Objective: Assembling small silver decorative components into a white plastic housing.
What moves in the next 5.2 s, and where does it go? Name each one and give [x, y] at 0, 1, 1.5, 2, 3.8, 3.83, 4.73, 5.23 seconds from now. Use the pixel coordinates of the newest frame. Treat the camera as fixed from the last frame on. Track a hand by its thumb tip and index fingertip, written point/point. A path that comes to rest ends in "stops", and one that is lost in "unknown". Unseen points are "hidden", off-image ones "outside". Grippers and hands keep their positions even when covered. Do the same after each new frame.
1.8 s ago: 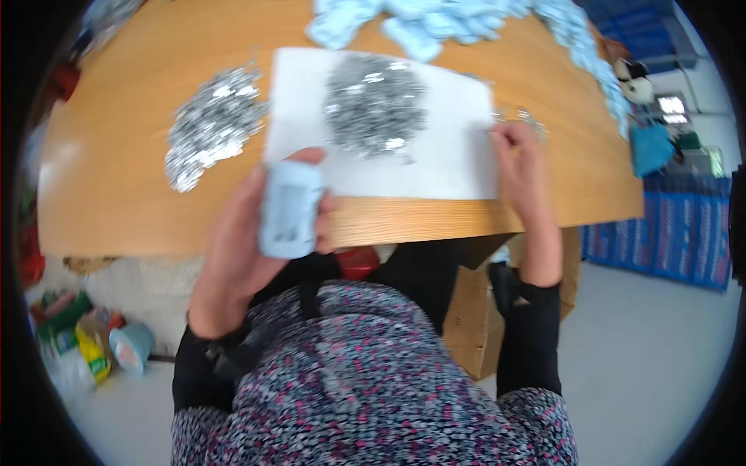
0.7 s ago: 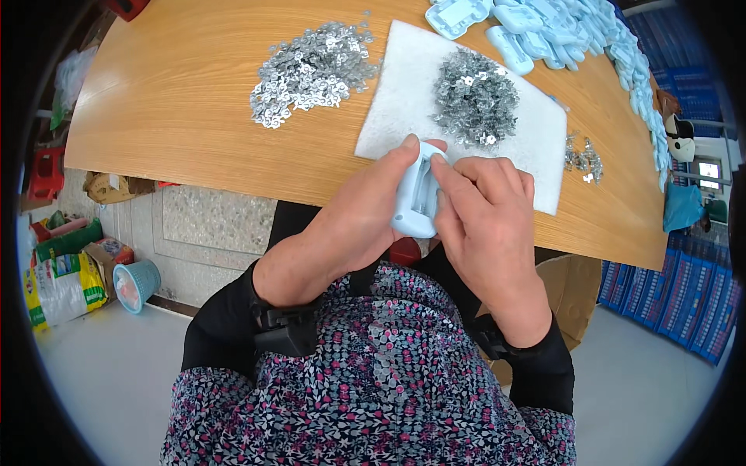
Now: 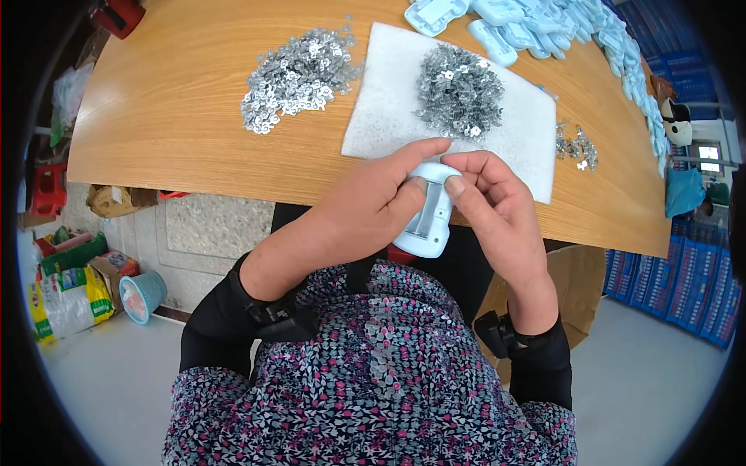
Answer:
light blue plastic housing: [428, 210] [436, 214] [569, 294] hidden hidden hidden hidden hidden
light blue plastic housing: [436, 13] [436, 13] [436, 13] [436, 13] [399, 172] [398, 173] [394, 176] [420, 164]
small silver metal contact: hidden hidden hidden hidden hidden hidden [559, 159] [495, 171]
left hand: [414, 182]/[440, 154] [455, 180]/[491, 190] [460, 197]/[476, 186] [416, 155]/[436, 145] [405, 125]/[447, 132] [407, 128]/[447, 133] [398, 117]/[451, 136] [453, 152]/[460, 130]
right hand: [456, 185]/[442, 166] [479, 194]/[466, 182] [591, 301]/[589, 298] [529, 90]/[527, 66] [572, 147]/[572, 140] [574, 150]/[575, 144] [569, 163]/[563, 165] [512, 176]/[503, 172]

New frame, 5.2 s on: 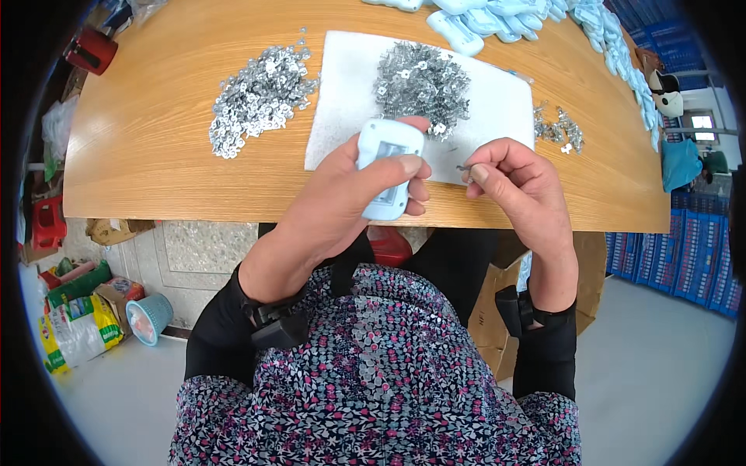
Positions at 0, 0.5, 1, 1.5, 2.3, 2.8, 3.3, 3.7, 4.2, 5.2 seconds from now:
light blue plastic housing: [388, 168] [409, 169] [413, 190] [418, 200] [426, 211] [404, 202] [361, 186] [350, 171] [401, 188] [407, 182]
small silver metal contact: [463, 168] [445, 172] [445, 167] [425, 176] hidden hidden hidden hidden hidden hidden
small silver metal contact: hidden hidden hidden hidden hidden hidden [453, 147] [456, 148] [434, 174] [452, 180]
left hand: [411, 155]/[423, 130] [436, 173]/[438, 136] [412, 143]/[441, 147] [403, 146]/[441, 173] [418, 188]/[431, 151] [414, 165]/[450, 184] [357, 143]/[382, 128] [341, 139]/[362, 119] [426, 181]/[423, 141] [424, 158]/[437, 137]
right hand: [481, 171]/[472, 168] [462, 177]/[453, 168] [456, 172]/[452, 170] [446, 189]/[441, 169] [453, 184]/[443, 175] [439, 184]/[431, 171] [488, 164]/[482, 154] [468, 156]/[467, 147] [448, 188]/[449, 169] [465, 180]/[446, 177]

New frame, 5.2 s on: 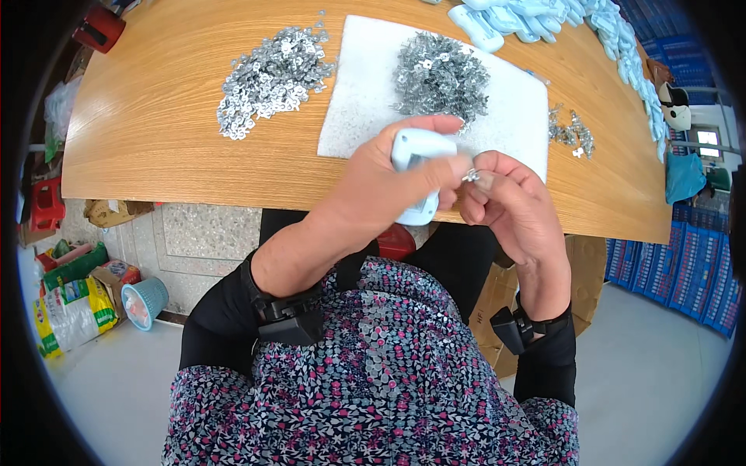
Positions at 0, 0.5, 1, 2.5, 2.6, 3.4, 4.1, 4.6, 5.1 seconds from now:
light blue plastic housing: [421, 175] [429, 164] [432, 184] [437, 191] [438, 191] [446, 192] [444, 193] [446, 213] [423, 205]
small silver metal contact: [471, 176] [457, 195] [479, 182] [458, 170] [459, 170] [471, 175] hidden hidden hidden
left hand: [447, 151]/[458, 131] [406, 127]/[429, 96] [431, 137]/[459, 148] [438, 152]/[456, 156] [438, 152]/[456, 157] [448, 163]/[458, 157] [443, 160]/[461, 154] [441, 184]/[460, 151] [434, 159]/[473, 191]
right hand: [483, 177]/[463, 173] [468, 194]/[451, 178] [488, 186]/[486, 186] [458, 186]/[464, 175] [456, 189]/[462, 175] [480, 185]/[484, 186] [486, 166]/[491, 156] [476, 183]/[462, 172] [464, 187]/[455, 177]

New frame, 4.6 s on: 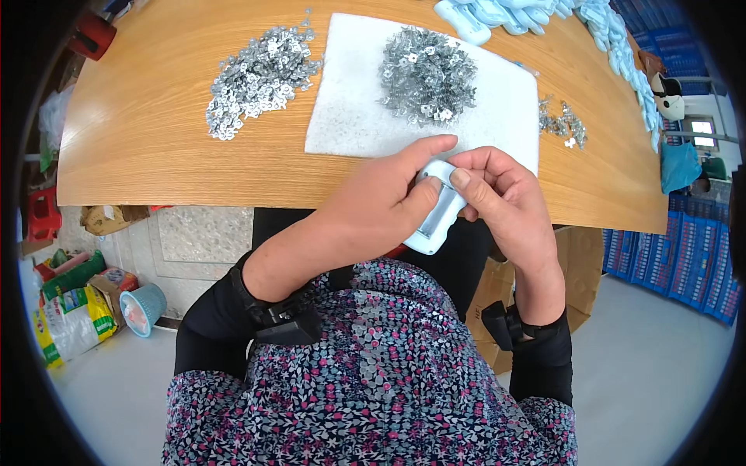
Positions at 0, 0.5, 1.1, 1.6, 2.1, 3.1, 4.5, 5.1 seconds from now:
light blue plastic housing: [436, 206] [411, 198] [319, 196] [299, 198] [307, 211] [307, 211] [312, 173] [310, 174]
small bunch of silver metal pieces: hidden hidden hidden hidden hidden [317, 86] [339, 103] [339, 103]
left hand: [429, 177]/[448, 144] [420, 151]/[462, 183] [303, 161]/[345, 134] [294, 182]/[337, 150] [309, 207]/[354, 177] [308, 206]/[353, 180] [314, 159]/[339, 125] [309, 156]/[338, 124]
right hand: [464, 174]/[450, 164] [452, 179]/[443, 169] [385, 106]/[380, 95] [315, 97]/[320, 100] [291, 118]/[288, 117] [331, 94]/[325, 87] [397, 125]/[396, 117] [385, 126]/[385, 122]

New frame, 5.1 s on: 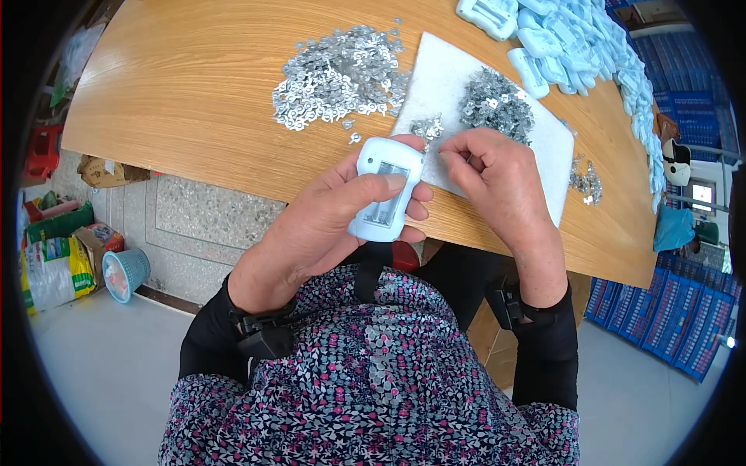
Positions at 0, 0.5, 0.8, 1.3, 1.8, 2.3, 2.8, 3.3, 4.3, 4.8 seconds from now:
light blue plastic housing: [385, 190] [385, 188] [384, 188] [389, 185] [414, 163] [413, 157] [421, 163] [430, 192] [447, 199] [454, 209]
small silver metal contact: hidden [447, 146] [446, 147] [460, 140] [461, 140] [448, 156] [451, 169] [458, 165] hidden hidden
left hand: [398, 175]/[415, 146] [397, 175]/[420, 147] [396, 174]/[414, 145] [408, 180]/[417, 144] [454, 167]/[435, 127] [447, 161]/[432, 122] [454, 179]/[445, 131] [420, 139]/[461, 151] [446, 150]/[469, 157] [459, 199]/[475, 157]
right hand: [455, 159]/[452, 154] [460, 151]/[459, 148] [460, 152]/[460, 148] [478, 135]/[465, 144] [478, 151]/[471, 142] [482, 173]/[473, 160] [471, 175]/[471, 168] [467, 181]/[471, 167] [485, 187]/[487, 159] [483, 193]/[472, 178]

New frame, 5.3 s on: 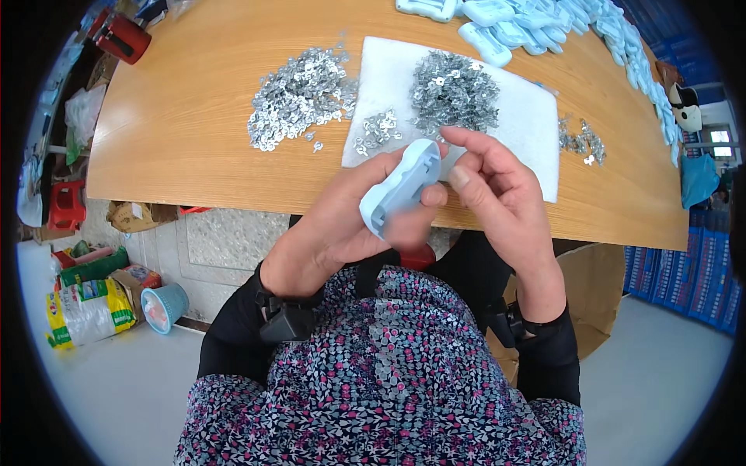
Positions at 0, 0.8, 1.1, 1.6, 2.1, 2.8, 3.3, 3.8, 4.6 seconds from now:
light blue plastic housing: [401, 189] [419, 205] [420, 209] [422, 212] [445, 217] [449, 211] [449, 204] [453, 201] [463, 199]
left hand: [401, 150]/[443, 158] [419, 165]/[465, 191] [422, 169]/[464, 197] [424, 170]/[481, 174] [444, 171]/[467, 188] [450, 194]/[460, 195] [447, 199]/[458, 184] [443, 181]/[459, 178] [460, 192]/[463, 188]
right hand: [460, 175]/[445, 145] [461, 178]/[453, 170] [455, 183]/[450, 173] [473, 206]/[463, 153] [482, 213]/[468, 178] [479, 218]/[467, 181] [478, 205]/[466, 175] [490, 197]/[476, 173] [491, 214]/[486, 184]

